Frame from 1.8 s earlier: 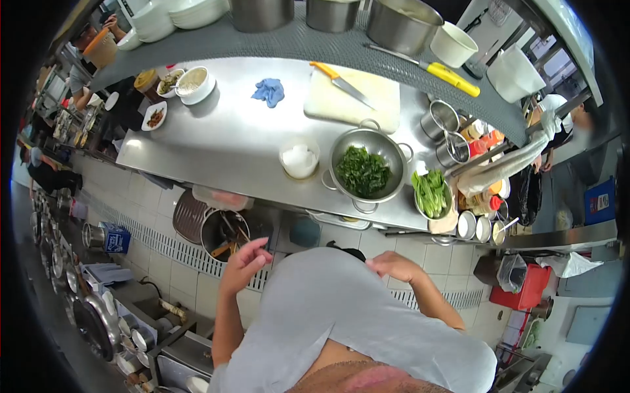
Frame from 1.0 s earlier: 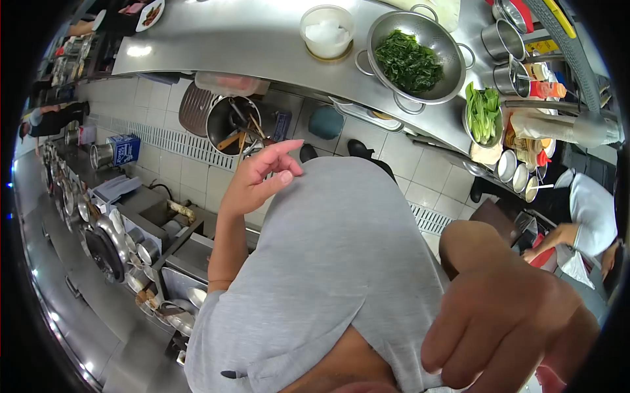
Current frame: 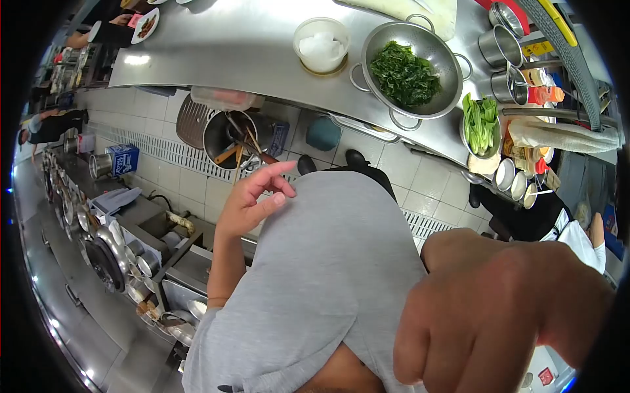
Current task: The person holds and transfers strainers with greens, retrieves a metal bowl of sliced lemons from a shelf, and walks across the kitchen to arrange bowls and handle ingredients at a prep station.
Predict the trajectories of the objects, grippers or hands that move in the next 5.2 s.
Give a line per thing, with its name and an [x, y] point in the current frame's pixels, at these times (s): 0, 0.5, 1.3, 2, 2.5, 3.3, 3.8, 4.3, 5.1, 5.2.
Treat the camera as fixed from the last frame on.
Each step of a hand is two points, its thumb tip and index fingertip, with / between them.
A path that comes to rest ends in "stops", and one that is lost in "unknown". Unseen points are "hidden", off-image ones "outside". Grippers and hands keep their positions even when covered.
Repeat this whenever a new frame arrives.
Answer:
steel colander of dark leafy greens: [411, 71] [411, 71] [411, 71] [411, 71] [415, 61] [481, 64] [472, 57] stops
right hand: [571, 346]/[527, 383] [543, 376]/outside outside [547, 300]/[547, 294] [483, 177]/[474, 179] [411, 244]/[409, 244] [418, 248]/[417, 248] [382, 268]/[382, 268] [501, 292]/[500, 287] [506, 295]/[506, 289]

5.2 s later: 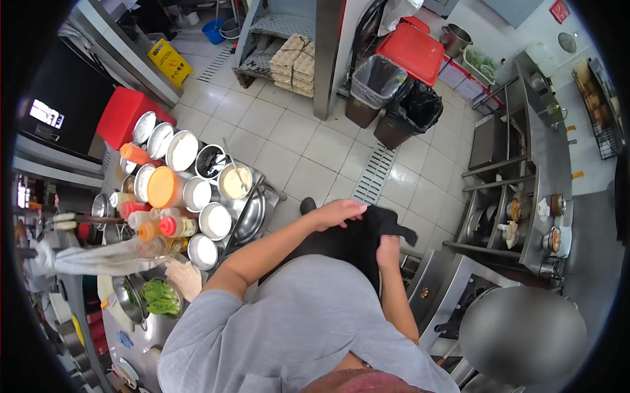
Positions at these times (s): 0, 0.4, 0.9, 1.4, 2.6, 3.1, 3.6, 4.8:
left hand: [365, 207]/[364, 212] [372, 142]/[365, 144] outside [233, 20]/[252, 20] [117, 43]/[123, 45] [90, 84]/[91, 84] [81, 120]/[84, 121] [54, 173]/[58, 177]
right hand: [379, 227]/[376, 217] [375, 145]/[376, 152] [339, 97]/[347, 104] outside/[223, 11] [119, 33]/[113, 51] [89, 72]/[94, 80] [73, 128]/[79, 133] [60, 208]/[63, 211]

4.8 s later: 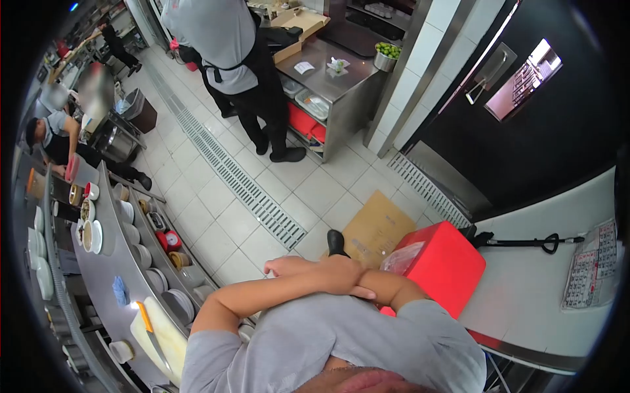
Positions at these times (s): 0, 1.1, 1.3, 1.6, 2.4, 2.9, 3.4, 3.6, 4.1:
left hand: [370, 295]/[366, 268] [273, 185]/[269, 152] [235, 199]/[227, 166] [200, 204]/[193, 173] [132, 201]/[127, 181] [119, 209]/[113, 191] [109, 228]/[115, 225] [92, 247]/[96, 243] [124, 232]/[130, 232]
right hand: [274, 285]/[270, 273] [220, 248]/[220, 249] [197, 263]/[199, 264] [181, 264]/[185, 265] [129, 259]/[133, 261] [125, 262]/[128, 263] [99, 244]/[103, 253] [92, 241]/[91, 243] [122, 258]/[116, 253]

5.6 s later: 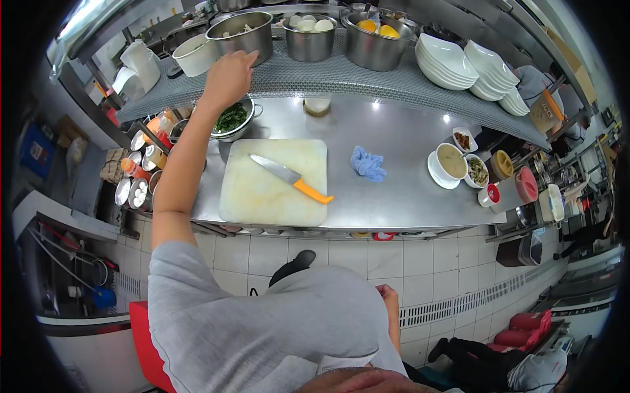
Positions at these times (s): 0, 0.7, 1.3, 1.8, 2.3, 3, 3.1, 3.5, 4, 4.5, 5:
steel pot of pale food pieces: [242, 37] [245, 40] [267, 78] [324, 116] [335, 126] [333, 131] [332, 131] [310, 117] [244, 51] [248, 42] [243, 37]
left hand: [251, 67]/[260, 50] [237, 41]/[238, 24] [268, 89]/[274, 70] [330, 146]/[342, 121] [340, 159]/[352, 134] [337, 164]/[348, 141] [336, 162]/[347, 139] [305, 139]/[314, 113] [243, 54]/[250, 36] [250, 42]/[252, 25] [362, 34]/[372, 9]
right hand: [371, 291]/[375, 291] [369, 287]/[373, 287] [345, 168]/[351, 164] [345, 161]/[353, 155] [361, 166]/[364, 166] [365, 165]/[363, 169] [366, 165]/[365, 170] [380, 190]/[378, 194] [397, 274]/[396, 276] [395, 279]/[394, 281] [393, 277]/[391, 280]

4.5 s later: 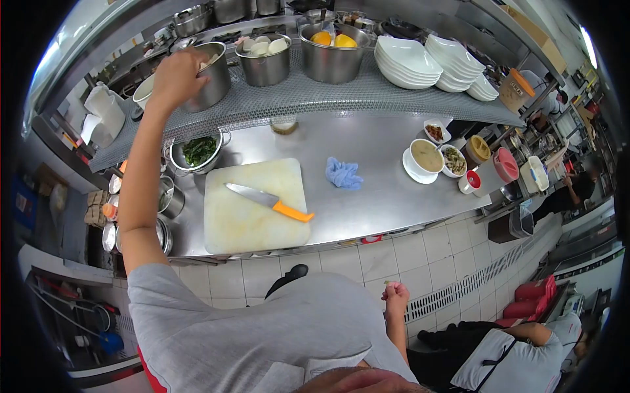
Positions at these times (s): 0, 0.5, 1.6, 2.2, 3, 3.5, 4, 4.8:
metal bowl of cut lemon and orange: [334, 38] [334, 38] [330, 27] [346, 137] [338, 237] [266, 223] [264, 220] [288, 200]
steel pot of brown mushrooms: [332, 63] [332, 63] [332, 63] [332, 63] [332, 63] [333, 48] [345, 52] [321, 66]
left hand: [204, 76]/[205, 58] [316, 50]/[323, 22] [303, 3]/[306, 3] [311, 108]/[332, 92] [313, 216]/[329, 199] [237, 211]/[245, 193] [235, 215]/[238, 197] [257, 189]/[262, 169]
right hand: [389, 283]/[388, 285] [386, 282]/[384, 284] [385, 293]/[383, 295] [386, 298]/[388, 300] [391, 179]/[398, 155] [339, 68]/[356, 60] [366, 90]/[377, 76] [314, 136]/[304, 117]

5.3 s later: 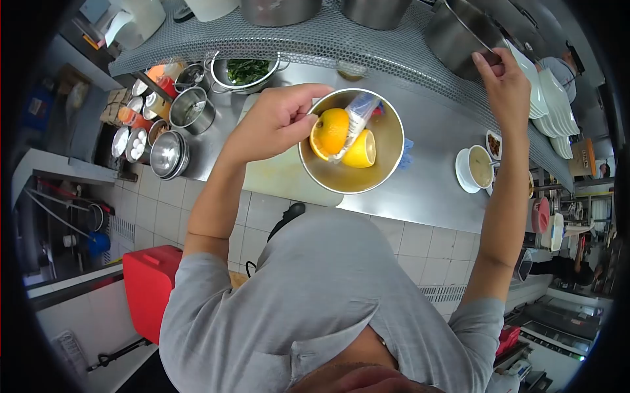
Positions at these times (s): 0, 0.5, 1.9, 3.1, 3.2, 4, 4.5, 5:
metal bowl of cut lemon and orange: [351, 140] [362, 133] [476, 22] hidden hidden hidden hidden hidden
left hand: [313, 121]/[330, 93] [320, 106]/[338, 79] outside [520, 291]/[519, 288] [531, 293]/[530, 291] [549, 311]/[547, 311] [561, 308]/[560, 309] [564, 309]/[564, 308]
right hand: [475, 56]/[488, 52] [475, 55]/[491, 52] [434, 181]/[450, 171] [495, 309]/[492, 313] [495, 315]/[489, 319] [539, 319]/[537, 321] [547, 320]/[546, 321] [546, 326]/[546, 328]

